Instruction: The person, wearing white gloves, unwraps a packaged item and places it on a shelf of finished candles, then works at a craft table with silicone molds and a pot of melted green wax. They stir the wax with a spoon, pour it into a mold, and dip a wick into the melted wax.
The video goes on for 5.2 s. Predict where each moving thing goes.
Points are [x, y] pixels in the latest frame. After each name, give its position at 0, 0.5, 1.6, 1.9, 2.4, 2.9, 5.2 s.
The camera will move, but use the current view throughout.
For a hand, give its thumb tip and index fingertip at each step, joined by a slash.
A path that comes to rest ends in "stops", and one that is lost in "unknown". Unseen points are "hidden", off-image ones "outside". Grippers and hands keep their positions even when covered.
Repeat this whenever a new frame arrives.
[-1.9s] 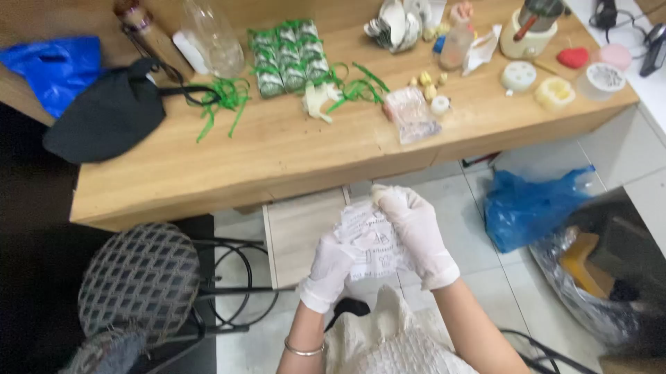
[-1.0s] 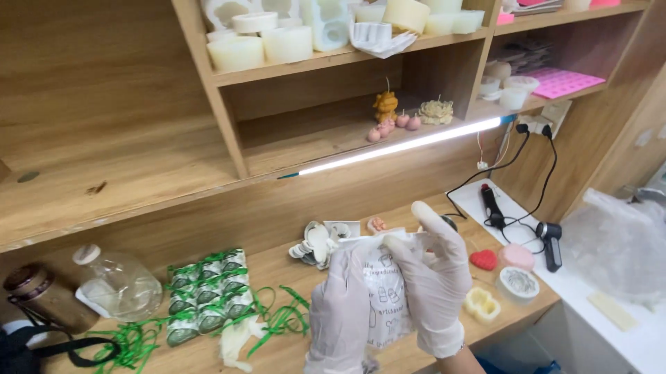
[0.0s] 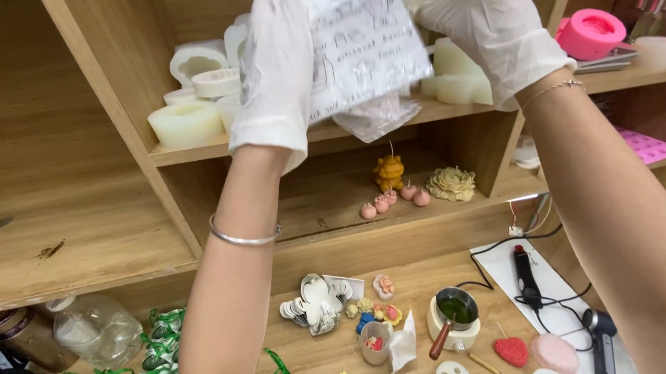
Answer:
stack of printed wrapper bags: [362, 52] [336, 57] [367, 112] [351, 126] [359, 126] [370, 122] hidden
pale blue silicone bear mold: hidden hidden [269, 88] [252, 83] [298, 91] [309, 107] hidden
left hand: [291, 17]/[310, 20] [295, 28]/[314, 19] [329, 87]/[328, 77] [316, 82]/[306, 67] [362, 156]/[355, 112] [340, 149]/[365, 125] outside
right hand: [417, 29]/[415, 25] [376, 42]/[385, 34] [434, 16]/[415, 26] [332, 85]/[342, 82] [335, 113]/[336, 99] [407, 38]/[406, 37] outside/[423, 365]

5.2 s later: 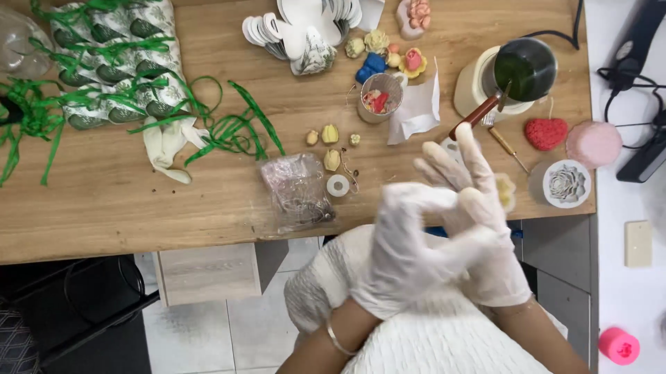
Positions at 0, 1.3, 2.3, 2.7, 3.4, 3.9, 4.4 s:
small clear bag of wicks: [297, 192] [258, 176] [278, 207] [291, 164] stops
pink figurine candle: hidden hidden [314, 165] [371, 158] hidden outside outside
left hand: [467, 226]/[431, 195] [235, 166]/[231, 165] [251, 195]/[253, 188] [308, 171]/[258, 119] unknown
right hand: [469, 187]/[466, 133] [373, 202]/[371, 196] [301, 186]/[315, 148] [351, 191]/[386, 122] [499, 136]/[504, 116] [490, 146]/[486, 129] [482, 152]/[479, 137]

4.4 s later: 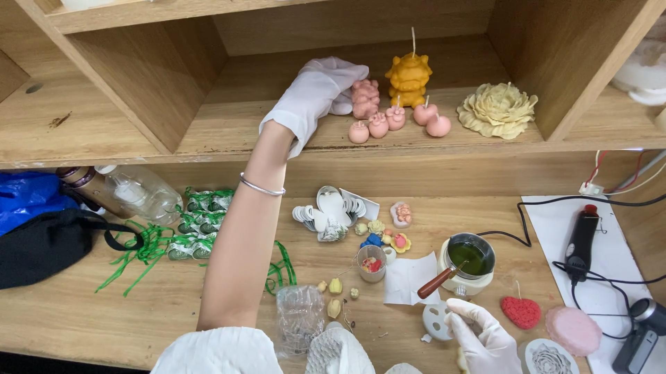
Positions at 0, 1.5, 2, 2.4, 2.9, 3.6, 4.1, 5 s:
metal wax pot with wooden handle: [469, 257] [475, 237] [471, 237] [471, 240] stops
gold stirring spoon: [462, 266] [472, 247] [499, 241] [503, 241] [503, 251] [505, 247] [494, 242] [506, 246]
left hand: [363, 66]/[363, 77] [454, 272]/[430, 249] [464, 263]/[455, 267] [463, 266]/[451, 274] [463, 270]/[449, 278] [461, 269]/[449, 279] stops
right hand: [454, 319]/[452, 305] [468, 269]/[465, 249] [494, 241]/[493, 236] [499, 242]/[496, 241] [498, 246]/[493, 246] [498, 243]/[493, 245] [486, 240]/[482, 241] [496, 241]/[492, 244]

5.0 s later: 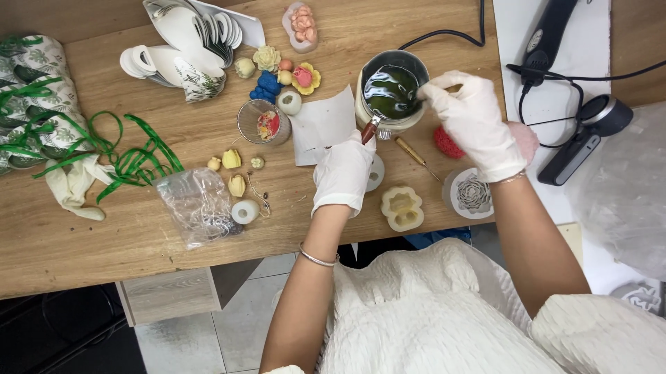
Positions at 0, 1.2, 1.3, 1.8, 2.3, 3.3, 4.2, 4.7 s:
gold stirring spoon: [432, 91] [413, 83] [428, 74] [418, 98] [416, 75] [406, 77] [409, 98] [417, 71]
right hand: [420, 86]/[415, 91] [402, 83]/[398, 87] [412, 77]/[410, 81] [411, 90]/[407, 93] [405, 79]/[401, 82] [396, 81]/[394, 84] [400, 89]/[397, 91] [403, 77]/[402, 77]

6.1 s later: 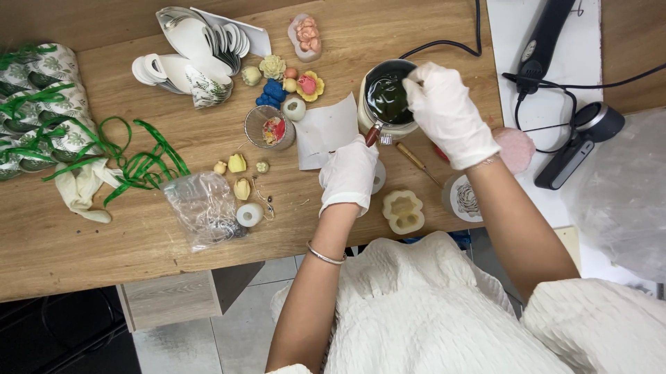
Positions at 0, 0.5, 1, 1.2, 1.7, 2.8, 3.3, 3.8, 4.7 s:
gold stirring spoon: [414, 83] [432, 90] [460, 88] [463, 86] [441, 91] [423, 119] [436, 116] stops
pale yellow silicone mold: [403, 212] [403, 212] [403, 212] [403, 212] [403, 212] [403, 212] [403, 212] [405, 197] [307, 207]
left hand: [370, 143]/[363, 149] [371, 144]/[363, 150] [374, 139]/[363, 151] [372, 138]/[363, 151] [373, 138]/[361, 149] [265, 227]/[248, 220] [362, 189]/[370, 186] [436, 192]/[427, 148] [323, 222]/[303, 176]
right hand: [401, 85]/[400, 87] [430, 85]/[421, 91] [489, 85]/[469, 85] [490, 90]/[472, 84] [474, 86]/[445, 85] [435, 124]/[439, 104] [435, 224]/[437, 213] [444, 187]/[439, 187] [430, 178]/[445, 139]

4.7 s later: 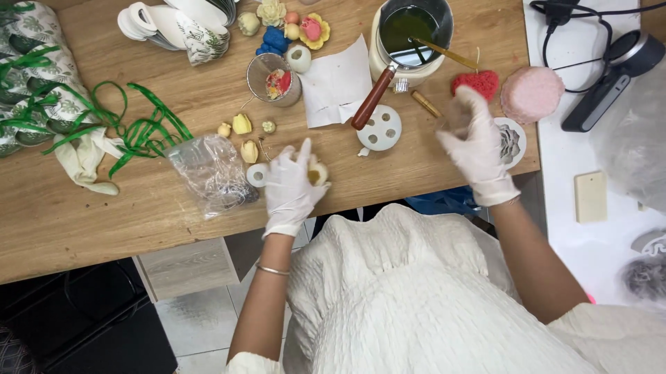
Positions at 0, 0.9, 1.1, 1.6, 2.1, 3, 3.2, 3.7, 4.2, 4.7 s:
pale yellow silicone mold: [313, 173] [279, 181] stops
round white mold with holes: [379, 128] [326, 133] [300, 126] [308, 142] [306, 158] stops
large clear bag of plastic cups: [635, 135] [635, 135] [635, 135] [635, 135] [635, 135] outside outside outside outside outside
left hand: [329, 188]/[305, 140] [342, 166]/[356, 129] [327, 162]/[336, 119] [358, 178]/[350, 139] [379, 211]/[365, 204] outside outside outside outside outside
right hand: [443, 135]/[459, 89] [394, 156]/[408, 121] [368, 140]/[364, 112] [389, 155]/[410, 120] [404, 155]/[428, 124] outside outside outside outside outside

